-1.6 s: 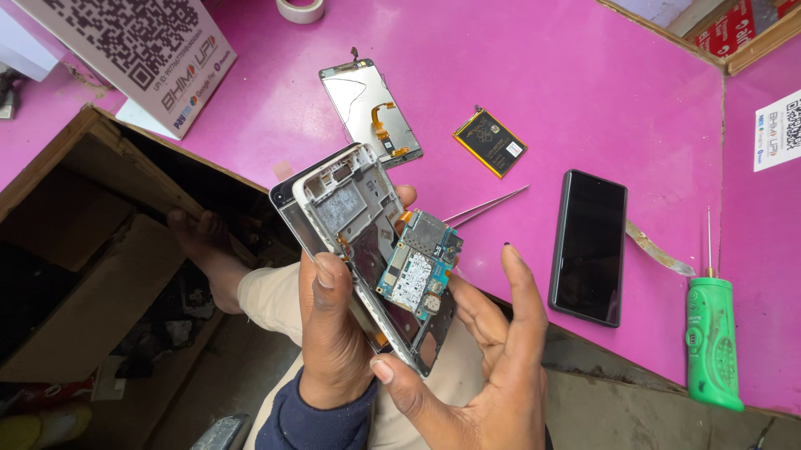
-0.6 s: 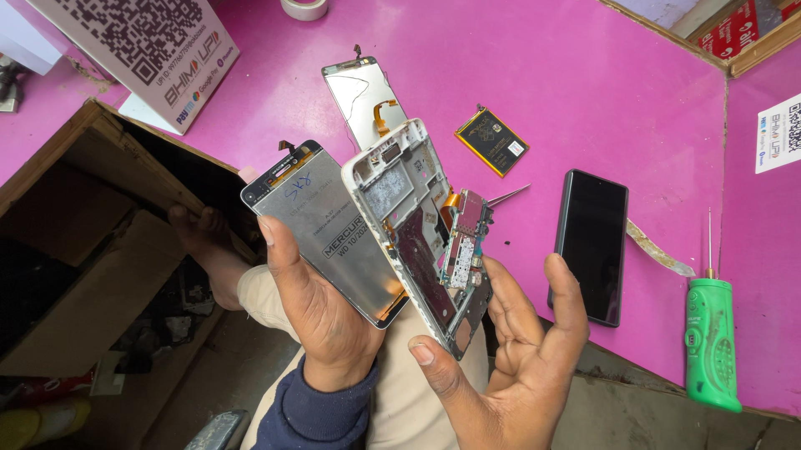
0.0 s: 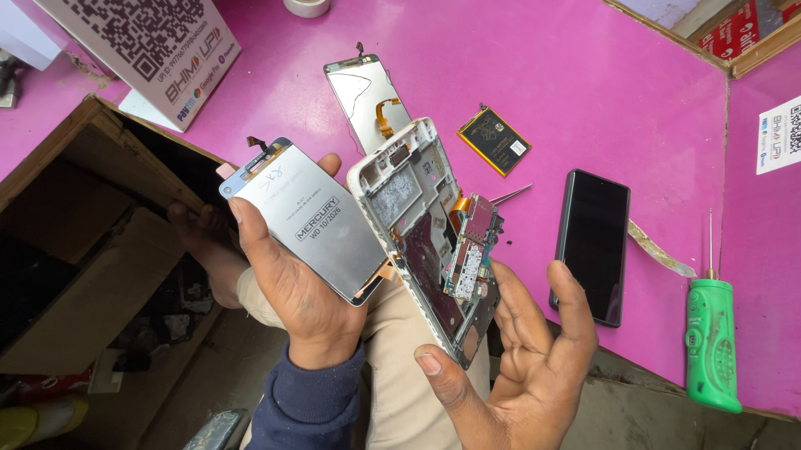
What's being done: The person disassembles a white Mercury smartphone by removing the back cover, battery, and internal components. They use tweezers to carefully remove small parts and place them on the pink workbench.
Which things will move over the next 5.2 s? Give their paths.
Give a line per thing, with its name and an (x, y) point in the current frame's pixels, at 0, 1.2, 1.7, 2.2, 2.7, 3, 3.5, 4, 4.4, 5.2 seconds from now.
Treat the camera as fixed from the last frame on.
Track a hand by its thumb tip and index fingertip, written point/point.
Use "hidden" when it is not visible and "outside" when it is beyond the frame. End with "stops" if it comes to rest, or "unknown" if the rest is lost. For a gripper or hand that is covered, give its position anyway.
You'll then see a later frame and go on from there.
white smartphone frame: (423, 240) (429, 240) (451, 225) (438, 248) (439, 242) (419, 247) (404, 246) (399, 250) (406, 257) (418, 249)
Mercury replacement display panel: (313, 222) (312, 217) (300, 223) (309, 215) (306, 216) (311, 204) (317, 191) (340, 233) (354, 244) (367, 238)
phone circuit board: (473, 247) (479, 255) (488, 243) (479, 255) (488, 253) (475, 250) (460, 248) (442, 244) (453, 254) (441, 250)
left hand: (228, 211)/(282, 162) (241, 215)/(290, 153) (216, 228)/(268, 150) (233, 211)/(284, 146) (234, 209)/(285, 148) (354, 229)/(338, 165) (394, 260)/(363, 182) (366, 270)/(395, 159) (380, 273)/(415, 174) (408, 260)/(401, 179)
right hand: (423, 348)/(560, 266) (430, 364)/(521, 300) (442, 333)/(524, 282) (451, 373)/(513, 294) (444, 364)/(514, 298) (429, 365)/(501, 295) (421, 362)/(495, 277) (408, 351)/(506, 259) (454, 311)/(552, 179) (445, 279)/(526, 162)

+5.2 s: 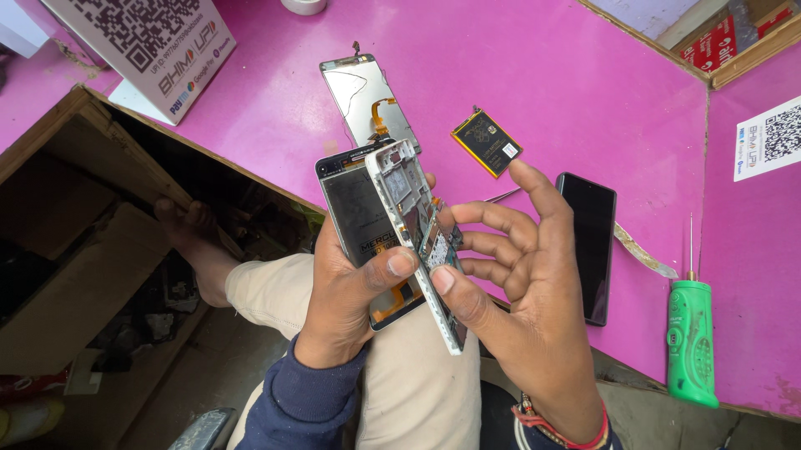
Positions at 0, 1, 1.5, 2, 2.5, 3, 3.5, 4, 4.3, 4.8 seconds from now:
white smartphone frame: (419, 246) (475, 200) (578, 233) (551, 241) stops
Mercury replacement display panel: (367, 235) (344, 219) (363, 233) (387, 238) (414, 262) (409, 286) (404, 303) (370, 334) (390, 329) (473, 267)
white and orange Mercury sleeve: hidden hidden hidden outside outside outside outside (278, 344) (274, 349) (223, 322)
phone circuit board: (442, 247) (507, 202) (596, 236) (572, 229) stops
left hand: (409, 256)/(401, 178) (302, 232)/(350, 155) (293, 203)/(374, 156) (323, 190)/(427, 165) (331, 255)/(423, 220) outside outside (161, 438)/(256, 316) (134, 398)/(287, 289) (55, 359)/(187, 253)
right hand: (444, 277)/(524, 165) (490, 318)/(640, 203) (544, 275)/(672, 254) (477, 337)/(549, 254) (408, 328)/(423, 237) (378, 358)/(396, 292) (371, 373)/(395, 294) (341, 423)/(368, 334) (361, 404)/(395, 316) (432, 335)/(478, 262)

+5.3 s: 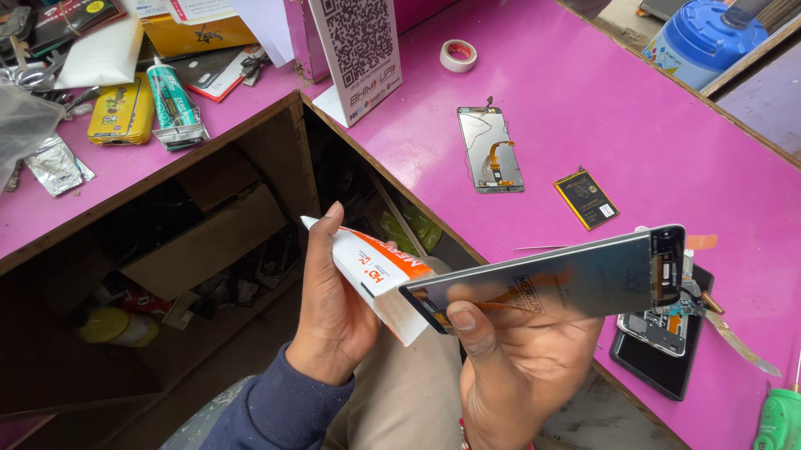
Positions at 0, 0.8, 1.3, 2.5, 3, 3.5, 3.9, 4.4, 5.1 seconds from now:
Mercury replacement display panel: (548, 283) (336, 238) hidden hidden hidden hidden hidden hidden hidden
white and orange Mercury sleeve: (376, 275) (350, 244) (350, 241) (300, 320) (296, 318) (281, 329) (326, 329) (317, 332) (296, 356)
left hand: (326, 206)/(362, 234) (290, 212)/(339, 223) (272, 235)/(287, 229) outside unknown
right hand: (459, 306)/(540, 265) (348, 261)/(366, 230) (367, 253)/(376, 226) (300, 349)/(298, 319) (307, 347)/(306, 315) (298, 359)/(296, 329) (303, 375)/(288, 342) (310, 376)/(293, 343) (256, 413)/(235, 385)

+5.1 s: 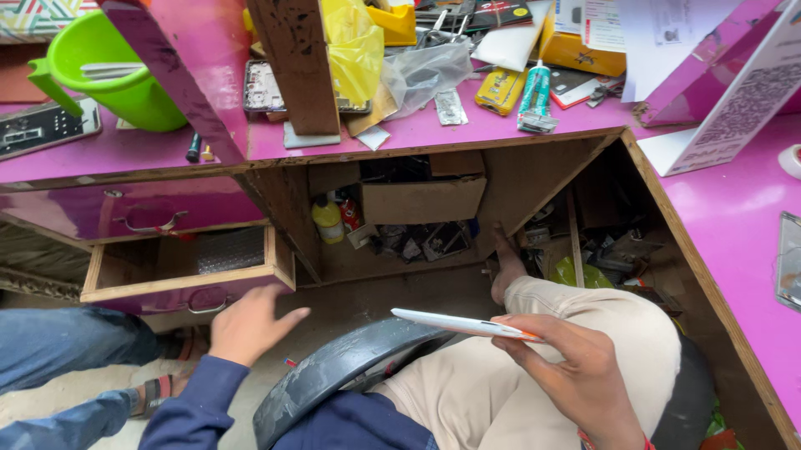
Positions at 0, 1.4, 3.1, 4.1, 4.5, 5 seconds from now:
white smartphone frame: outside outside outside (764, 431) (627, 403) (614, 402)
white and orange Mercury sleeve: (466, 325) (215, 244) hidden hidden hidden hidden
phone circuit board: outside outside outside outside (647, 424) (634, 424)
left hand: (305, 320)/(277, 296) (206, 230)/(214, 236) unknown
right hand: (503, 346)/(505, 317) (497, 345)/(505, 309) outside (759, 445)/outside outside (681, 446)/(711, 438)

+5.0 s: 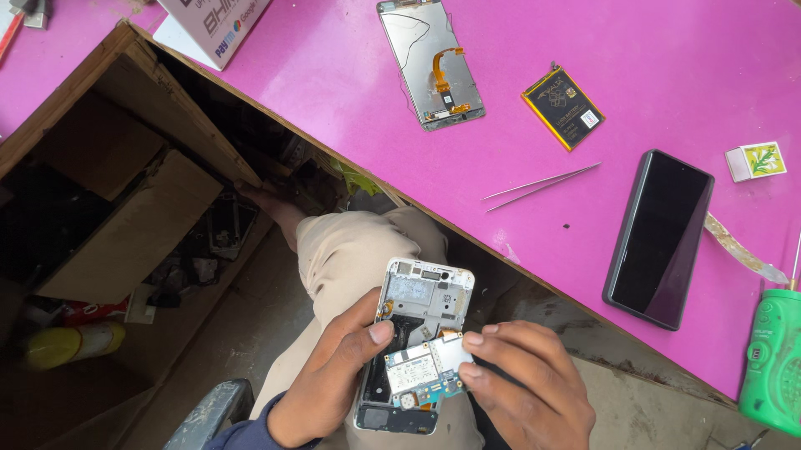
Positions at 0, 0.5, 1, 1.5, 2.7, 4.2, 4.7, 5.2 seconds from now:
white smartphone frame: (413, 346) (423, 352) (425, 355) (424, 357) (416, 291) (389, 337) (370, 344) (357, 348)
phone circuit board: (429, 370) (453, 307) (456, 313) (456, 314) (388, 236) hidden hidden hidden
left hand: (384, 326)/(427, 303) (406, 332)/(431, 317) (411, 326)/(434, 319) (410, 328)/(434, 317) (377, 322)/(385, 268) (387, 395)/(388, 302) (325, 333)/(395, 279) (300, 322)/(375, 272)
right hand: (460, 377)/(467, 361) (486, 326)/(504, 296) (496, 334)/(512, 308) (497, 336)/(505, 311) (407, 358)/(508, 278) (503, 347)/(517, 326) (582, 254)/(644, 235) (620, 315)/(647, 316)

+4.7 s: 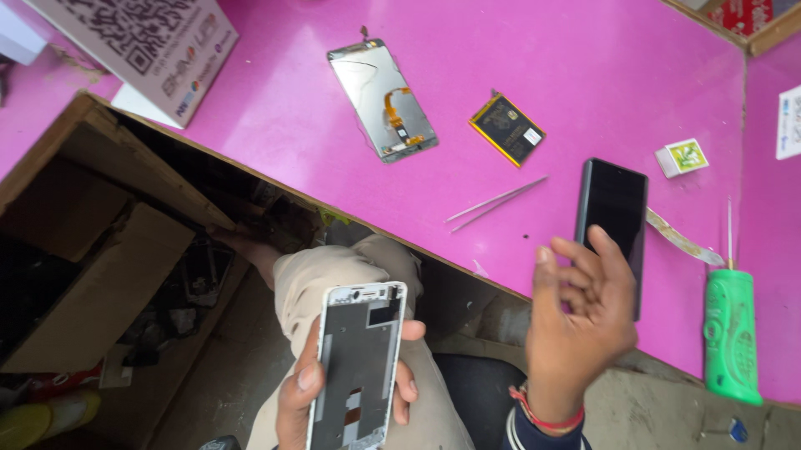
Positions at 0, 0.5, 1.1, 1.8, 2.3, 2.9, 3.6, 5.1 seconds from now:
white smartphone frame: (357, 369) (343, 373) (348, 377) (352, 376) (352, 371) (358, 386) (355, 392) (349, 393)
metal tweezers: (497, 204) (497, 204) (488, 204) (562, 289) (475, 374) (400, 383) (400, 388) (414, 391)
left hand: (310, 364)/(375, 301) (285, 356)/(356, 297) (292, 356)/(361, 298) (296, 356)/(357, 292) (286, 359)/(371, 323) (311, 368)/(355, 337) (311, 367)/(370, 332) (313, 371)/(378, 331)
right hand: (547, 256)/(599, 232) (586, 311)/(612, 308) (489, 216)/(485, 196) (568, 289)/(589, 252) (485, 391)/(474, 346) (373, 366)/(387, 353) (358, 376)/(374, 354) (359, 370)/(381, 348)

